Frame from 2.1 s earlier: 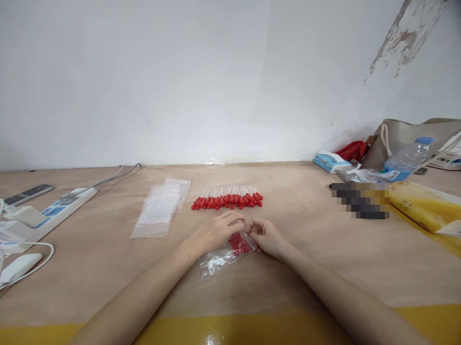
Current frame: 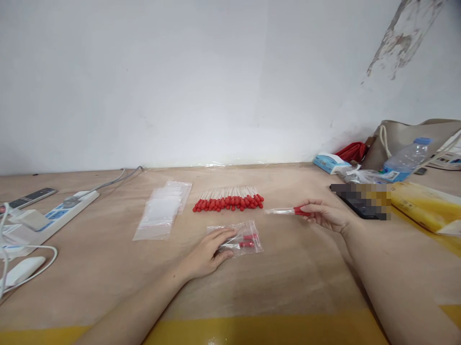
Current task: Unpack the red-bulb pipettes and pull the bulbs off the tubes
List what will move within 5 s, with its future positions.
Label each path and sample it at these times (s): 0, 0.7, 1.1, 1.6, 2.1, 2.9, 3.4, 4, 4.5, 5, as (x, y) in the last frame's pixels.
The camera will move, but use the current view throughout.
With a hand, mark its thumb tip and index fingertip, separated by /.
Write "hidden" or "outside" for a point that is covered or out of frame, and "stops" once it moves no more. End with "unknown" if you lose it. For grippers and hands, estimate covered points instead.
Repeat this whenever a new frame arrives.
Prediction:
clear zip bag: (236, 240) (236, 241) (235, 241) (235, 243) (232, 243) (235, 244) (227, 242) (223, 243) (216, 239) (162, 211)
bunch of red-bulb pipettes: (292, 211) (266, 199) (267, 200) (264, 201) (264, 201) (264, 201) (264, 201) hidden hidden hidden
bunch of red-bulb pipettes: (238, 243) (238, 243) (238, 243) (238, 243) (236, 245) (254, 237) (294, 191) (267, 199) stops
left hand: (231, 252)/(238, 233) (231, 254)/(238, 235) (231, 254)/(238, 234) (232, 259)/(237, 234) (233, 259)/(238, 234) (230, 263)/(236, 236) (233, 249)/(242, 232) (219, 228)/(220, 220) (209, 225)/(205, 229) (156, 207)/(146, 205)
right hand: (300, 209)/(300, 209) (265, 205)/(265, 196) (264, 208)/(266, 200) (255, 239)/(252, 235) (249, 255)/(245, 243) (259, 244)/(260, 235) (301, 194)/(302, 190) (275, 205)/(265, 200) stops

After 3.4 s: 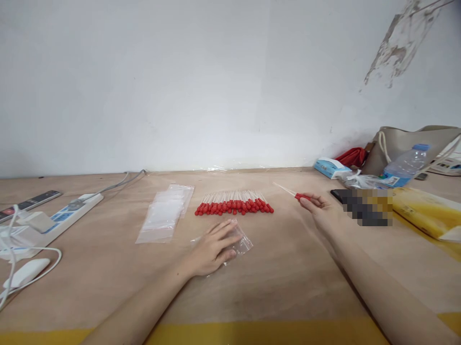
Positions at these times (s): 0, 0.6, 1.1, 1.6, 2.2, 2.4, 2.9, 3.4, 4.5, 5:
clear zip bag: (229, 245) (225, 246) (218, 243) (164, 214) stops
bunch of red-bulb pipettes: (295, 196) (268, 204) (271, 204) (269, 203) (268, 204) (268, 204) hidden hidden hidden hidden
red pipette bulb: hidden hidden hidden hidden hidden hidden (212, 209) (209, 198) (228, 234) (227, 239)
clear pipette tube: hidden hidden hidden hidden hidden hidden hidden (219, 188) (237, 235) (237, 239)
left hand: (234, 253)/(243, 236) (221, 232)/(221, 224) (211, 229)/(207, 233) (159, 210)/(149, 208) (221, 251)/(229, 243) (222, 249)/(229, 241) (220, 209)/(218, 205) (209, 203)/(209, 198) (230, 236)/(233, 233) (228, 238)/(229, 239)
right hand: (302, 199)/(303, 195) (276, 210)/(266, 204) (274, 210)/(270, 202) (274, 209)/(268, 205) (252, 248)/(245, 244) (252, 245)/(243, 236) (252, 240)/(245, 233) (253, 240)/(245, 231) (238, 235)/(237, 235) (241, 238)/(241, 240)

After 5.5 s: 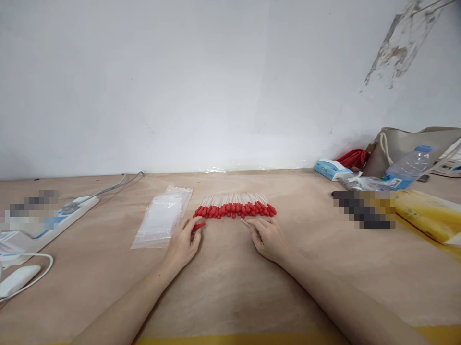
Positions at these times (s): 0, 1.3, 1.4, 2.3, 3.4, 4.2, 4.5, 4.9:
red pipette bulb: hidden (219, 206) (216, 204) (228, 239) (206, 226) (198, 226) stops
clear pipette tube: hidden (230, 199) (227, 195) (241, 240) (255, 223) (251, 225) stops
left hand: (200, 229)/(203, 218) (223, 206)/(223, 207) (218, 207)/(219, 205) (230, 244)/(233, 237) (202, 230)/(207, 224) (199, 224)/(197, 222) (202, 217)/(200, 210) (206, 211)/(207, 210)
right hand: (254, 228)/(245, 223) (246, 234)/(249, 226) (250, 228)/(252, 223) (242, 242)/(238, 240) (261, 229)/(255, 225) (254, 233)/(252, 231) (252, 233)/(252, 227) (260, 224)/(258, 229)

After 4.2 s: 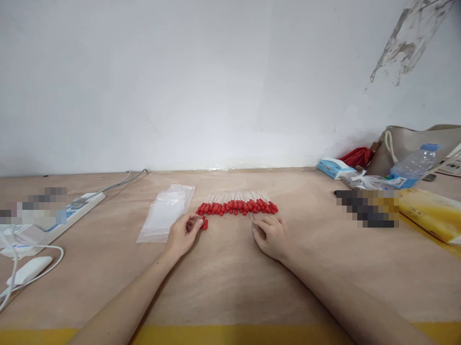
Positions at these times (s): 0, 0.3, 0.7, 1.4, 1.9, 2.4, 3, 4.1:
red pipette bulb: hidden (199, 210) (204, 208) (235, 236) (234, 240) (234, 244) (194, 214) hidden
clear pipette tube: hidden hidden (214, 199) (249, 237) (245, 241) (244, 245) (256, 219) (254, 224)
left hand: (201, 220)/(200, 218) (205, 213)/(203, 206) (209, 207)/(210, 206) (228, 239)/(235, 234) (235, 242)/(239, 237) (233, 244)/(233, 247) (194, 218)/(197, 210) (214, 214)/(212, 208)
right hand: (256, 229)/(253, 227) (254, 229)/(253, 224) (262, 220)/(260, 226) (248, 240)/(242, 226) (246, 240)/(242, 237) (248, 243)/(245, 244) (265, 225)/(258, 221) (252, 228)/(251, 222)

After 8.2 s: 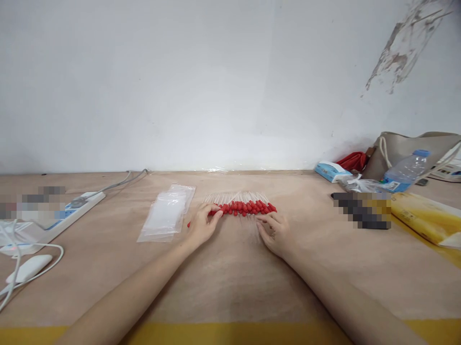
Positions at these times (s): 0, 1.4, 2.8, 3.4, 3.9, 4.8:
red pipette bulb: (218, 209) (224, 248) hidden hidden hidden hidden
clear pipette tube: (230, 202) (241, 248) (240, 225) hidden hidden hidden
red pipette bulb: hidden hidden (200, 209) (199, 200) (226, 237) (224, 249)
clear pipette tube: hidden hidden (207, 199) (209, 191) (239, 238) (236, 248)
left hand: (221, 211)/(220, 212) (224, 250)/(224, 253) (204, 210)/(201, 206) (199, 202)/(199, 202) (220, 241)/(224, 240) (226, 248)/(221, 254)
right hand: (260, 223)/(256, 219) (246, 249)/(240, 247) (240, 230)/(241, 229) (259, 216)/(260, 219) (241, 239)/(237, 231) (243, 247)/(235, 245)

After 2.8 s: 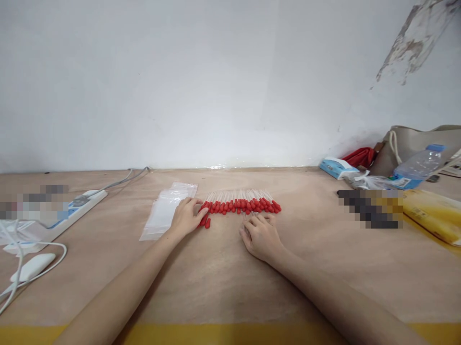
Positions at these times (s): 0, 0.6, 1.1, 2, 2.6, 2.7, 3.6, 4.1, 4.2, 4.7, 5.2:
red pipette bulb: (202, 207) (202, 198) (229, 237) (228, 248) (192, 211) (192, 213) hidden hidden hidden hidden hidden
clear pipette tube: (209, 197) (212, 189) (243, 237) (239, 247) (244, 216) (242, 218) hidden hidden hidden hidden hidden
red-bulb pipette: hidden hidden hidden hidden (206, 203) (206, 203) (205, 204) (206, 196) (211, 213) (233, 241) (233, 249)
left hand: (206, 208)/(203, 205) (201, 200)/(201, 200) (223, 240)/(227, 239) (229, 248)/(225, 253) (193, 215)/(190, 207) (195, 216)/(192, 212) (204, 206)/(199, 207) (203, 203)/(200, 205) (208, 214)/(207, 214) (229, 246)/(230, 233) (229, 250)/(228, 252)
right hand: (243, 229)/(244, 228) (263, 214)/(264, 218) (244, 239)/(240, 230) (247, 247)/(239, 244) (247, 220)/(245, 222) (244, 222)/(243, 225) (246, 222)/(250, 224) (260, 222)/(256, 215) (255, 225)/(253, 209) (241, 243)/(238, 240) (244, 251)/(241, 251)

